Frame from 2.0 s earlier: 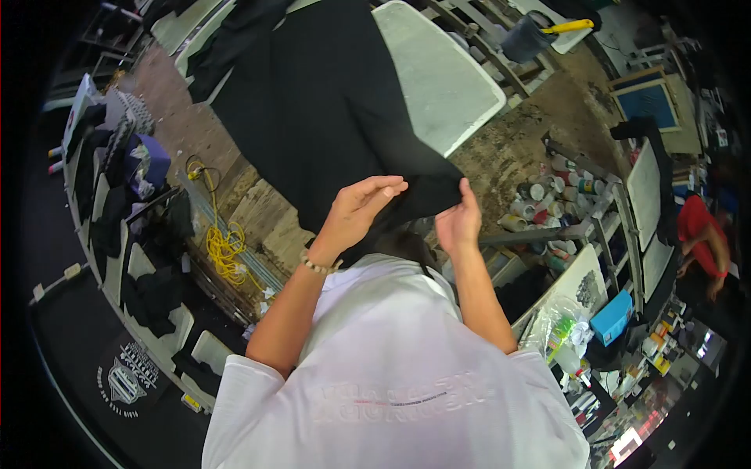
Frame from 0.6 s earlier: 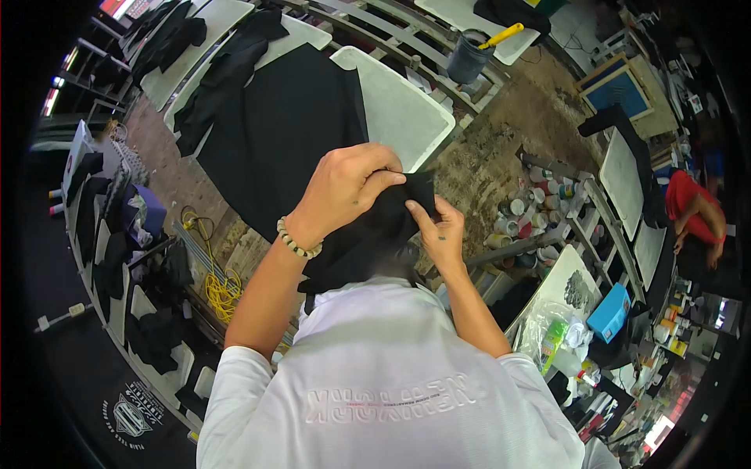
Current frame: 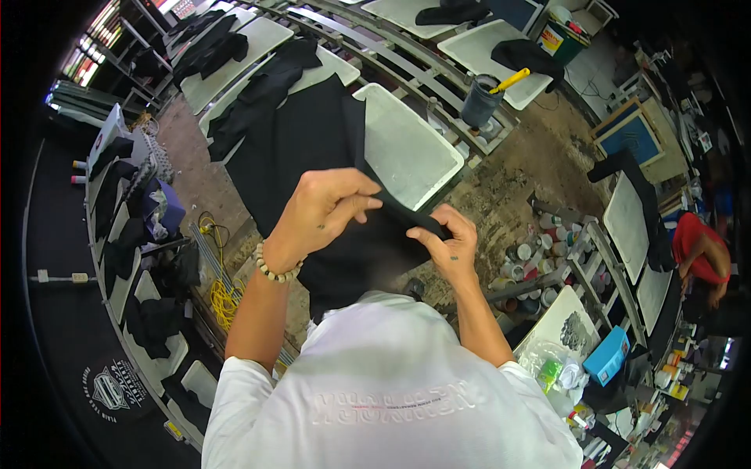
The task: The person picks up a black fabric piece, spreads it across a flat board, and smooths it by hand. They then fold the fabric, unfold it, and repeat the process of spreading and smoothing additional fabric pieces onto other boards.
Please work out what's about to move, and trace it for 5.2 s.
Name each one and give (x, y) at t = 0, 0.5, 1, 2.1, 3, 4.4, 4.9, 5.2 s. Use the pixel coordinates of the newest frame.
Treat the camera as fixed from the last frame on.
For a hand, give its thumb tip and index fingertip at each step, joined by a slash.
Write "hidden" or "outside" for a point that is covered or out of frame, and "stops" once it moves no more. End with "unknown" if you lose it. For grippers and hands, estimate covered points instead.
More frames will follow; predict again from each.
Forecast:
black fabric shirt panel: (323, 170) (338, 244) (229, 99) (307, 133) (352, 186) (345, 175) (350, 174) (354, 181)
left hand: (374, 200)/(369, 196) (233, 251)/(209, 238) unknown
right hand: (412, 228)/(428, 228) (426, 233)/(418, 215) outside (463, 119)/(448, 112) (496, 227)/(489, 222) (456, 160)/(463, 161) (468, 147)/(472, 152) (466, 158)/(468, 163)

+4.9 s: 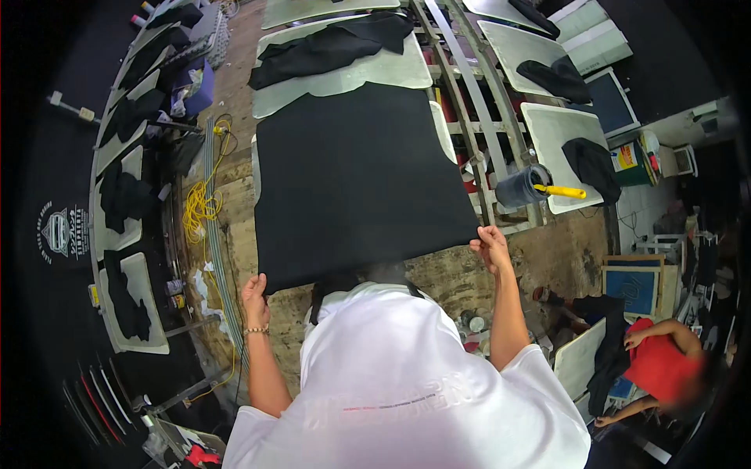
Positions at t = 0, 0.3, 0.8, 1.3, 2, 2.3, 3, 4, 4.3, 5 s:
black fabric shirt panel: (358, 182) (359, 189) (358, 197) (359, 196) (360, 199) (360, 200) (362, 201) (360, 201) (357, 201) (362, 188)
left hand: (262, 272)/(263, 275) (266, 279)/(268, 284) (271, 288)/(273, 293) (274, 291)/(275, 298) (276, 295)/(277, 301) (277, 296)/(279, 303) (278, 297)/(280, 304) (280, 297)/(281, 299) (284, 293)/(285, 295) (261, 248)/(259, 246)
right hand: (481, 223)/(482, 229) (474, 230)/(473, 235) (477, 242)/(478, 245) (478, 246)/(479, 250) (478, 248)/(478, 252) (480, 249)/(480, 253) (481, 250)/(480, 253) (478, 251)/(478, 253) (474, 252)/(475, 255) (466, 202)/(469, 199)

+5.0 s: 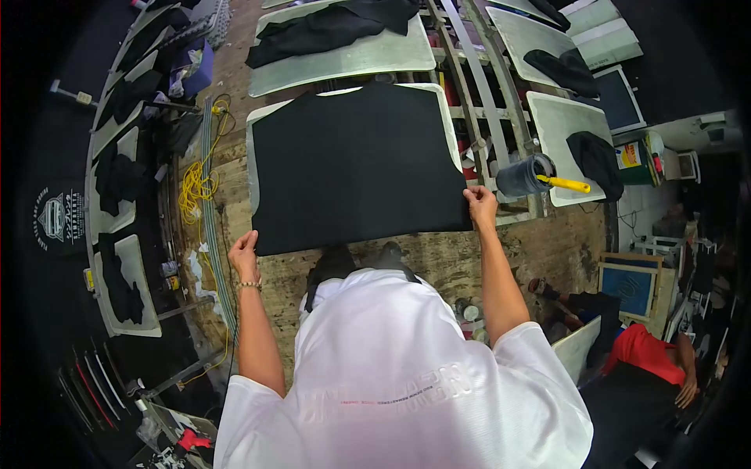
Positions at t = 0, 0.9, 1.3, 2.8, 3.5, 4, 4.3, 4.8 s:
black fabric shirt panel: (358, 170) (347, 171) (354, 171) (336, 147) (334, 129) (348, 162) (347, 169) (340, 177)
left hand: (253, 230)/(251, 228) (262, 245)/(263, 255) (260, 249)/(259, 260) (284, 163)/(263, 147) (328, 87)/(340, 90) (265, 237)/(266, 235) (275, 256)/(273, 261) (342, 202)/(330, 181)
right hand: (466, 188)/(469, 186) (468, 216)/(476, 203) (467, 213)/(474, 203) (383, 178)/(390, 153) (349, 115)/(357, 93) (464, 221)/(469, 218) (468, 219)/(471, 220) (384, 193)/(391, 167)

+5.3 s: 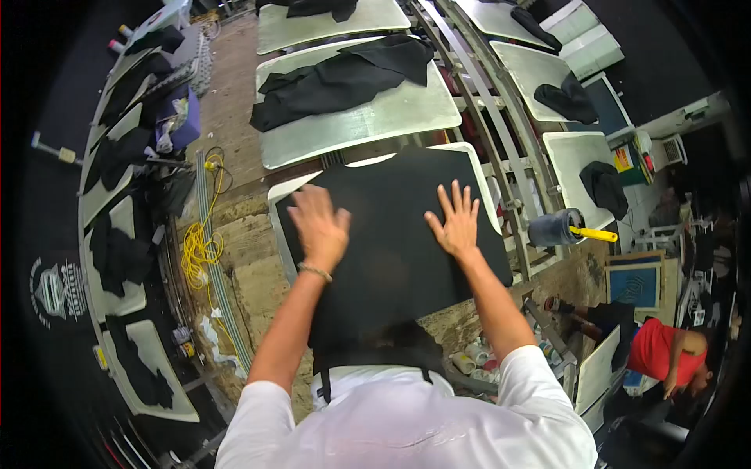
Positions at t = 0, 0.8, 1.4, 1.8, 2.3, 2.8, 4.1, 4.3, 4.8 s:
black fabric shirt panel: (393, 240) (378, 236) (376, 205) (376, 205) (397, 235) (398, 247) (392, 218) stops
black fabric shirt panel: (340, 82) (340, 82) (342, 84) (326, 61) (331, 63) (353, 67) outside outside (318, 31)
left hand: (349, 209)/(323, 184) (293, 198)/(276, 175) (289, 81)/(287, 74) (286, 44)/(289, 40) (251, 58)/(252, 57) (277, 53)/(277, 53) outside unknown
right hand: (428, 213)/(443, 184) (375, 197)/(390, 172) (309, 180)/(345, 171) (322, 144)/(351, 138) (478, 239)/(497, 261) (515, 273)/(517, 283) outside unknown

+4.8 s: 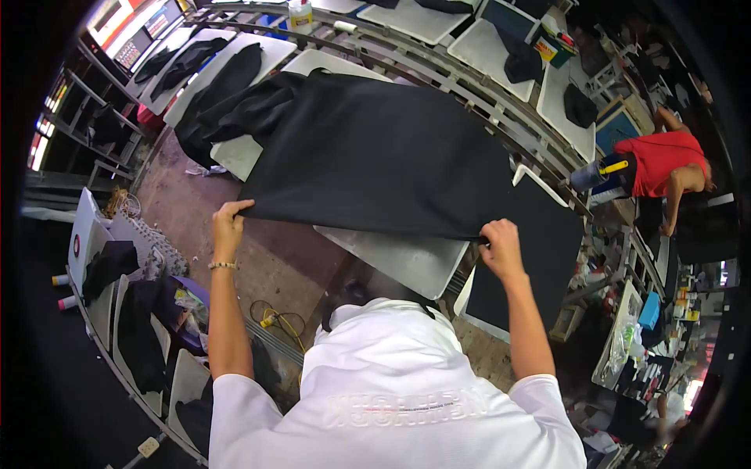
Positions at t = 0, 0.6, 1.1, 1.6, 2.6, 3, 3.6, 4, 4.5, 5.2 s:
black fabric shirt panel: (381, 158) (380, 185) (382, 169) (378, 165) (401, 178) (533, 262) (273, 47) (434, 119) (400, 186) (443, 191)
left hand: (237, 215)/(249, 198) (251, 220)/(254, 218) (287, 153)/(287, 162) (278, 186)/(277, 180) (366, 234)/(364, 204) (380, 257)/(382, 247) unknown
right hand: (485, 245)/(486, 234) (482, 246)/(483, 243) (480, 182)/(483, 191) (484, 202)/(490, 205) (367, 257)/(363, 237) unknown

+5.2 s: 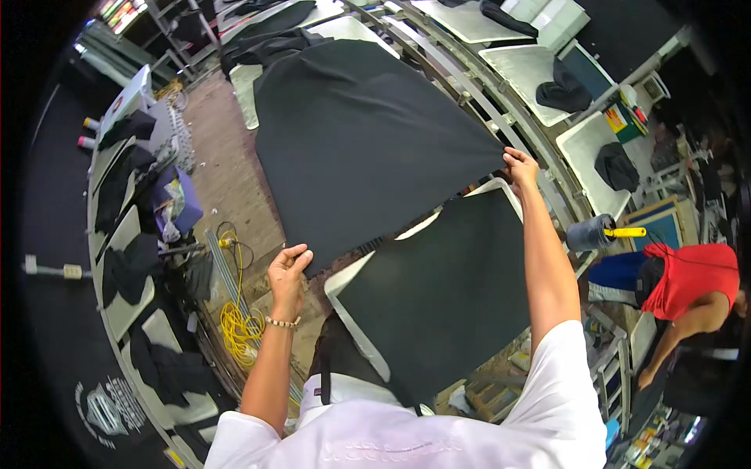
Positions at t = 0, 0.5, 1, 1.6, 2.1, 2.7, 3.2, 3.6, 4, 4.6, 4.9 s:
black fabric shirt panel: (364, 147) (390, 182) (401, 186) (400, 190) (393, 186) (404, 189) stops
left hand: (311, 257)/(305, 245) (363, 312)/(351, 297) (369, 326)/(358, 311) (316, 259)/(305, 265) (313, 260)/(304, 261) (317, 279)/(306, 267) (327, 291)/(314, 280) (328, 293)/(317, 282) (331, 296)/(320, 285) stops
right hand: (503, 152)/(503, 146) (529, 195)/(530, 188) (536, 216)/(537, 208) (488, 163)/(493, 150) (480, 153)/(483, 155) (497, 161)/(494, 155) (502, 170)/(500, 164) stops

